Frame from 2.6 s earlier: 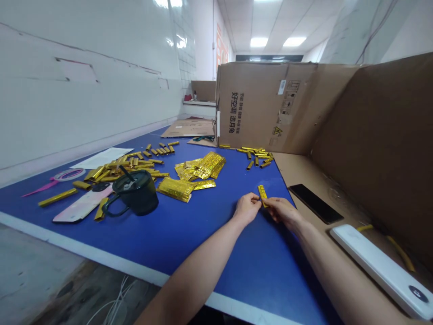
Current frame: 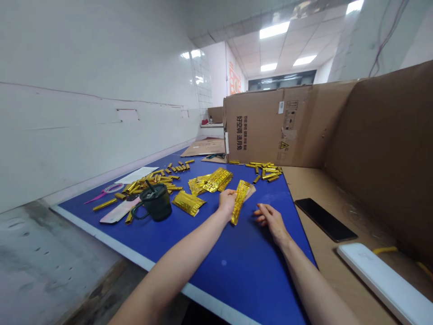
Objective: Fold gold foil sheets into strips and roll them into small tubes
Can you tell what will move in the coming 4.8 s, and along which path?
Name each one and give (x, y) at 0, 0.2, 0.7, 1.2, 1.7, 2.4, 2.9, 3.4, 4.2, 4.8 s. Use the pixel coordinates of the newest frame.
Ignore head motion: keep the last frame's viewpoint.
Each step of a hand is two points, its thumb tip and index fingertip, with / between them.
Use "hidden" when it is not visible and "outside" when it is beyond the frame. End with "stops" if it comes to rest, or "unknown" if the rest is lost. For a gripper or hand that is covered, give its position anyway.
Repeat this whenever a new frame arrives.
gold foil sheet with tan paper backing: (240, 200) (252, 204) (242, 209) (240, 207) (243, 211) (247, 220) (253, 231) (259, 224) stops
left hand: (237, 194)/(238, 194) (246, 199)/(247, 197) (236, 206)/(237, 202) (233, 207)/(233, 202) (235, 209)/(236, 205) (254, 233)/(247, 236) (257, 238)/(260, 227) unknown
right hand: (259, 205)/(256, 206) (254, 209)/(256, 202) (251, 213)/(253, 205) (249, 216)/(250, 207) (256, 211)/(253, 211) (259, 209)/(258, 213) (263, 211)/(262, 209) (249, 215)/(251, 208) (256, 219)/(262, 209) (257, 218)/(262, 210)

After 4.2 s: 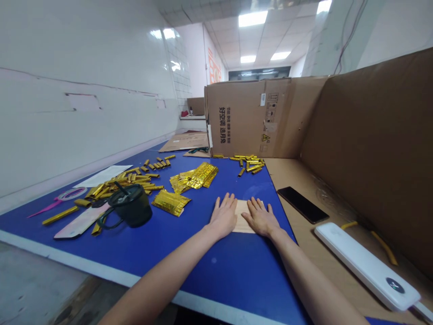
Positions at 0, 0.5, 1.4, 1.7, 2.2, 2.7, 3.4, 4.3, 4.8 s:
gold foil sheet with tan paper backing: (242, 217) (243, 215) (239, 211) (239, 216) (239, 217) (237, 208) (239, 210) (240, 216) (243, 216)
left hand: (241, 217)/(242, 207) (234, 224)/(245, 212) (229, 208)/(227, 203) (231, 212)/(224, 200) (232, 213)/(228, 211) (227, 200)/(225, 198) (224, 199)/(224, 203) (265, 243)/(260, 213) (262, 241)/(255, 215)
right hand: (243, 212)/(248, 201) (244, 211)/(248, 202) (252, 211)/(254, 214) (249, 214)/(254, 217) (248, 212)/(251, 215) (249, 203)/(252, 209) (250, 202)/(254, 210) (257, 207)/(257, 211) (258, 207)/(259, 210)

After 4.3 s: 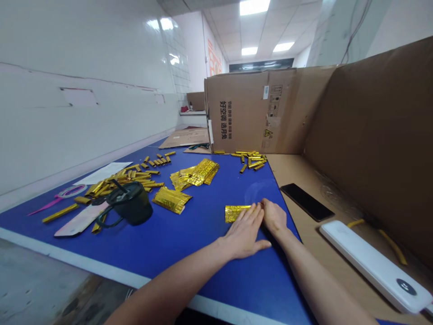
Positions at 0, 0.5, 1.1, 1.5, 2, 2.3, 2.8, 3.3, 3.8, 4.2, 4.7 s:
gold foil sheet with tan paper backing: (242, 214) (245, 213) (241, 208) (241, 209) (242, 210) (235, 213) (236, 216) (234, 208) (242, 205) (248, 216) (246, 227)
right hand: (260, 205)/(260, 209) (260, 204)/(261, 207) (231, 218)/(232, 204) (241, 213)/(244, 201) (227, 232)/(238, 209) (214, 249)/(227, 217) (239, 212)/(247, 218) (226, 226)/(226, 212) (248, 207)/(250, 201) (245, 213)/(248, 199) (241, 226)/(240, 204)

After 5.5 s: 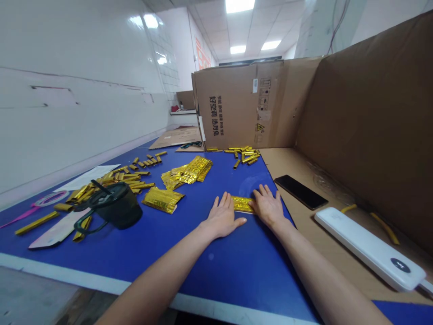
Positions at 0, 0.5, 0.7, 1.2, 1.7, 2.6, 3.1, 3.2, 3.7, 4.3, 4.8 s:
gold foil sheet with tan paper backing: (243, 204) (242, 202) (241, 202) (239, 202) (252, 197) (239, 207) (239, 207) (240, 207) (239, 206) (238, 205) (241, 203)
left hand: (246, 219)/(236, 199) (250, 226)/(245, 203) (249, 222)/(243, 200) (249, 223)/(237, 199) (242, 208)/(230, 191) (251, 218)/(242, 199) unknown
right hand: (251, 200)/(254, 193) (233, 207)/(230, 201) (231, 210)/(231, 199) unknown

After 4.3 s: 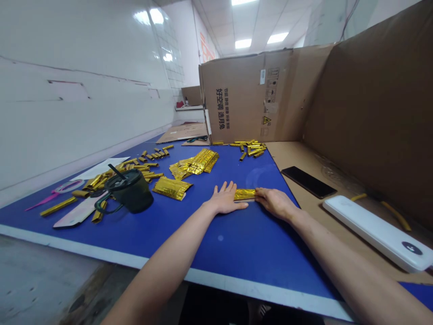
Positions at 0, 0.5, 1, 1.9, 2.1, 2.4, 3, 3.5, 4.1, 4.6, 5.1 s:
gold foil sheet with tan paper backing: (245, 194) (248, 191) (250, 198) (246, 194) (238, 199) (237, 206) (247, 223) (245, 216) (253, 193) (242, 199) (248, 197)
left hand: (247, 205)/(238, 185) (236, 188)/(237, 188) (253, 200)/(250, 190) (243, 193)/(235, 183) (235, 188)/(224, 177) (240, 192)/(229, 178) (259, 210)/(247, 179) (255, 203)/(252, 196) (239, 189)/(238, 193) (234, 191)/(232, 195) (247, 190)/(247, 191)
right hand: (257, 198)/(253, 197) (258, 185)/(256, 183) (263, 192)/(261, 193) (246, 208)/(254, 192) (234, 227)/(240, 208) (226, 240)/(223, 230) (258, 204)/(260, 205) (255, 197)/(259, 204) (270, 180)/(268, 187) (252, 208)/(249, 200) (256, 196)/(254, 200)

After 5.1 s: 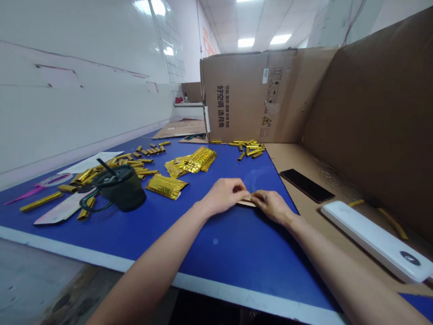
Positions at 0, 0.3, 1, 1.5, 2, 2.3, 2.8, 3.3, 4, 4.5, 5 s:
left hand: (246, 192)/(245, 193) (240, 206)/(241, 204) (240, 202)/(243, 189) (234, 200)/(241, 192) (230, 193)/(231, 194) (230, 192)/(230, 193) (232, 193)/(232, 184) (234, 194)/(234, 194) (241, 197)/(235, 195) (241, 199)/(235, 185) (245, 203)/(239, 190)
right hand: (254, 198)/(252, 202) (258, 191)/(256, 195) (253, 207)/(253, 205) (262, 200)/(256, 198) (258, 196)/(261, 202) (259, 198)/(261, 202) (257, 198)/(261, 202) (257, 199)/(260, 202) (250, 207)/(244, 207) (235, 227)/(241, 228) (230, 238)/(236, 230)

